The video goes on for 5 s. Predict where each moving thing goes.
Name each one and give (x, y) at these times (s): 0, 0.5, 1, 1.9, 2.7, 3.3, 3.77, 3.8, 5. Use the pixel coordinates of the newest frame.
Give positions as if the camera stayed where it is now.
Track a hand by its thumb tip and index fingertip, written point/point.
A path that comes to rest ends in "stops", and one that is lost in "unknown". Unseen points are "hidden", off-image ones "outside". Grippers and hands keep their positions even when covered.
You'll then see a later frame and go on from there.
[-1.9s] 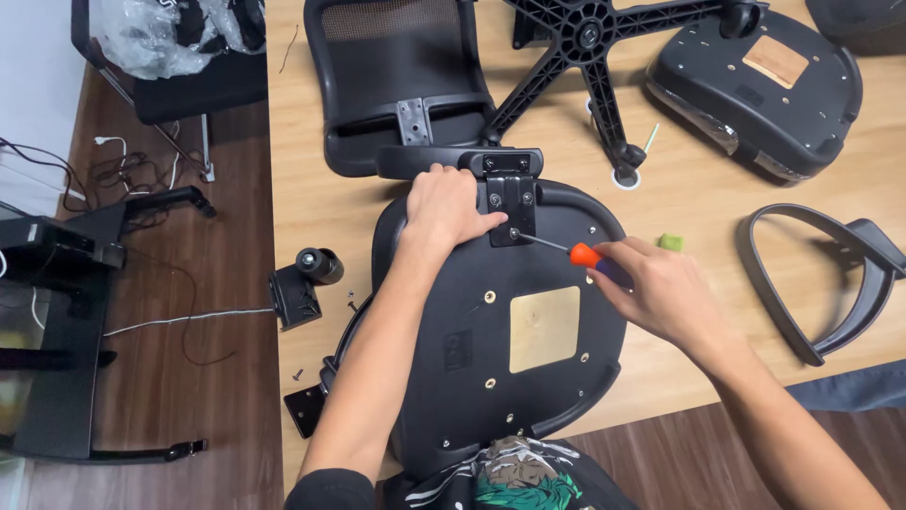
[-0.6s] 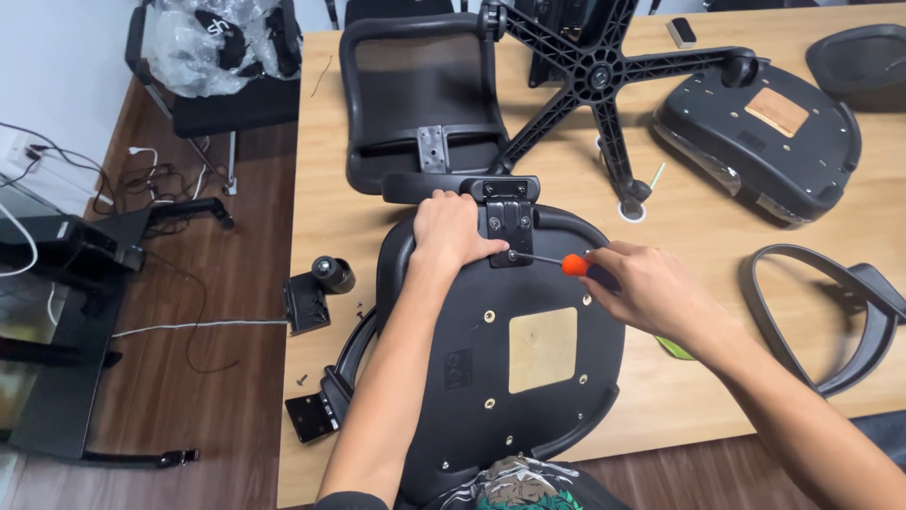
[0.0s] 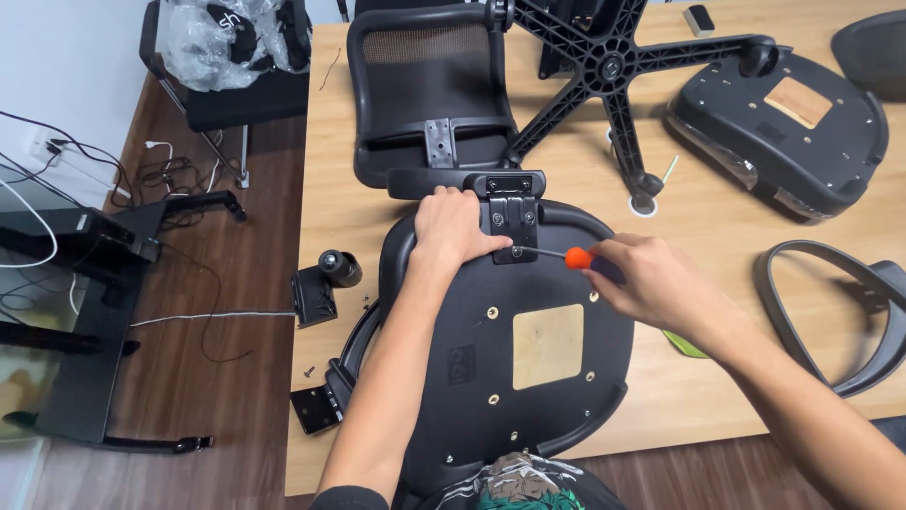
orange and blue screwdriver: (580, 259) (576, 263) (575, 263) (550, 254) (540, 256) (551, 249) (543, 244) (541, 243) (562, 267)
right hand: (589, 277)/(595, 258) (587, 279)/(591, 262) (586, 279)/(591, 261) (551, 253)/(579, 258) (563, 261)/(563, 248) (550, 247)/(573, 228) (550, 225)/(574, 223) (546, 223)/(570, 217) (585, 300)/(590, 298)

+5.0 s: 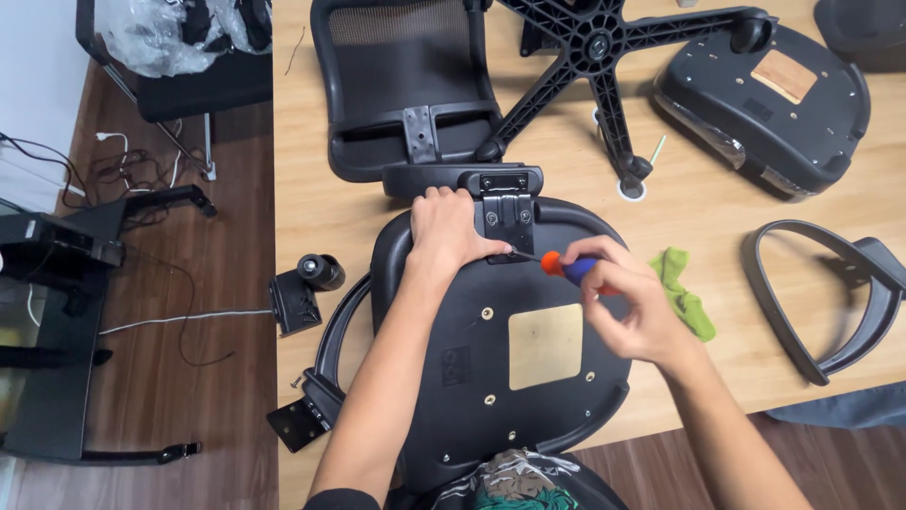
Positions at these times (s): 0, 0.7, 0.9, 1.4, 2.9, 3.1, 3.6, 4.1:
orange and blue screwdriver: (561, 265) (553, 250) (552, 249) (559, 261) (551, 260) (549, 257) (548, 255) (555, 253)
right hand: (585, 299)/(591, 297) (559, 251)/(581, 232) (559, 265)/(572, 237) (589, 298)/(594, 289) (566, 254)/(582, 246) (561, 266)/(565, 247) (589, 295)/(539, 253) (569, 248)/(586, 214)

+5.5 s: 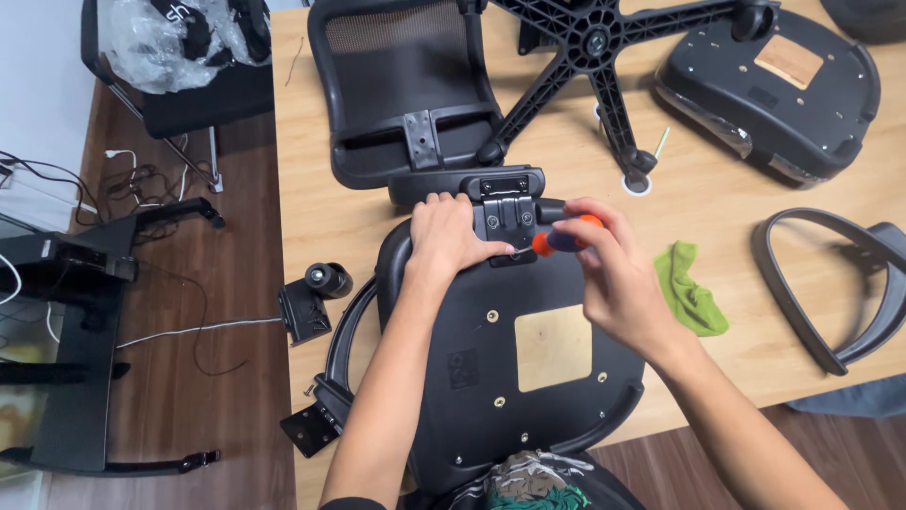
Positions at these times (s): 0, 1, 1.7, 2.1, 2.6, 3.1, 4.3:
right hand: (583, 258)/(561, 226) (557, 238)/(579, 192) (553, 235)/(573, 181) (550, 247)/(557, 222) (568, 254)/(597, 222) (574, 258)/(566, 232) (563, 233)/(572, 202)

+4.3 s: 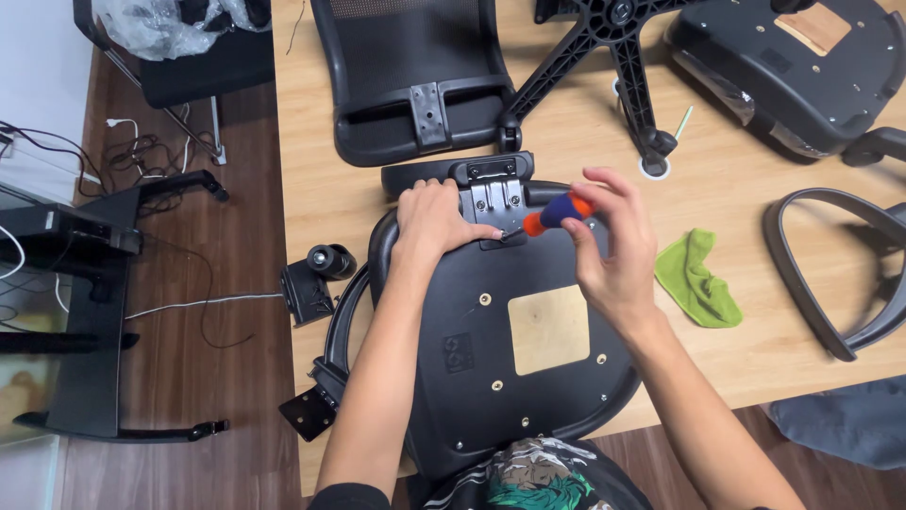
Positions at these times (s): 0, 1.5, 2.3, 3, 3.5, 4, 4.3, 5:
right hand: (569, 219)/(579, 187) (575, 233)/(558, 208) (542, 243)/(551, 223) (542, 240)/(545, 221) (542, 239)/(555, 210) (561, 233)/(557, 194) (560, 219)/(582, 185) (553, 227)/(562, 199)

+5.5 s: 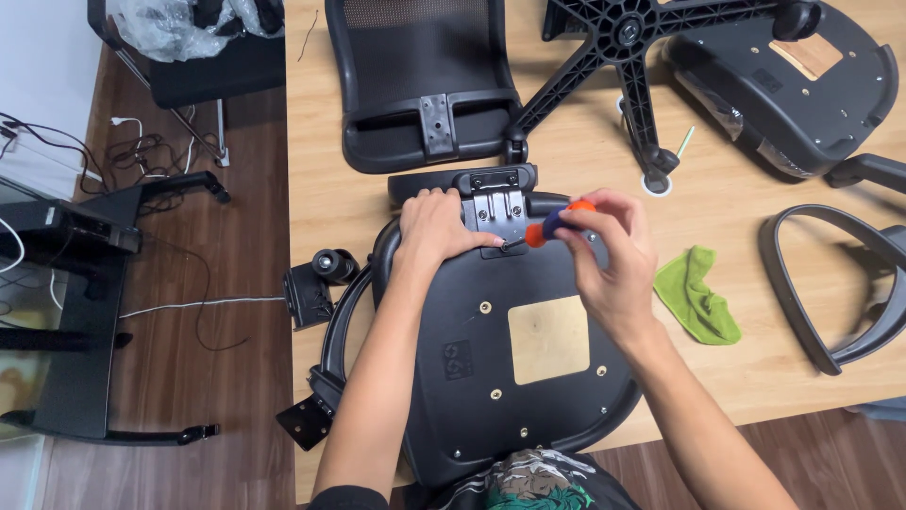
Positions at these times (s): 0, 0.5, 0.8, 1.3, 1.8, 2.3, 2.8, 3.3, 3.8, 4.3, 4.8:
orange and blue screwdriver: (545, 229) (542, 231) (541, 228) (543, 226) (548, 226) (402, 280) (286, 401) (317, 404) (329, 369) (443, 263) (550, 229)
small dark screw: (504, 245) (505, 243) (502, 246) (505, 242) (501, 239) (355, 298) (315, 409) (341, 404) hidden hidden hidden
left hand: (500, 250)/(449, 209) (499, 248)/(452, 203) (494, 246)/(452, 200) (506, 256)/(505, 240) (506, 249)/(505, 235) (362, 305)/(358, 290) (321, 412)/(312, 401) (345, 404)/(337, 398) (344, 410)/(336, 398) (389, 296)/(385, 278) (479, 233)/(437, 203)
right hand: (563, 231)/(568, 213) (556, 235)/(568, 217) (573, 235)/(566, 211) (567, 233)/(573, 213) (574, 236)/(583, 215) (434, 282)/(436, 242) (300, 395)/(284, 366) (331, 403)/(324, 384) (353, 365)/(344, 339) (479, 269)/(488, 238) (580, 245)/(603, 223)

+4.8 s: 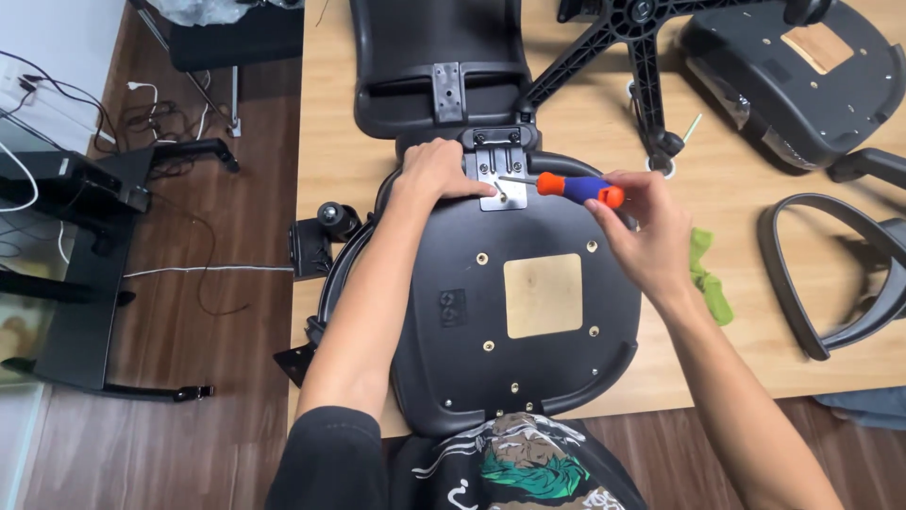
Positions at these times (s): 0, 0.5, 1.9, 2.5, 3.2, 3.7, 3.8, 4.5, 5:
orange and blue screwdriver: (563, 186) (555, 182) (548, 177) (546, 173) (504, 158) (503, 146) (496, 144) (497, 155) (506, 142)
right hand: (591, 202)/(614, 181) (579, 199)/(604, 176) (573, 194)/(598, 170) (569, 185)/(598, 164) (504, 149)/(531, 142) (525, 170)/(498, 157) (489, 157)/(484, 106) (533, 173)/(495, 157) (507, 138)/(517, 104)

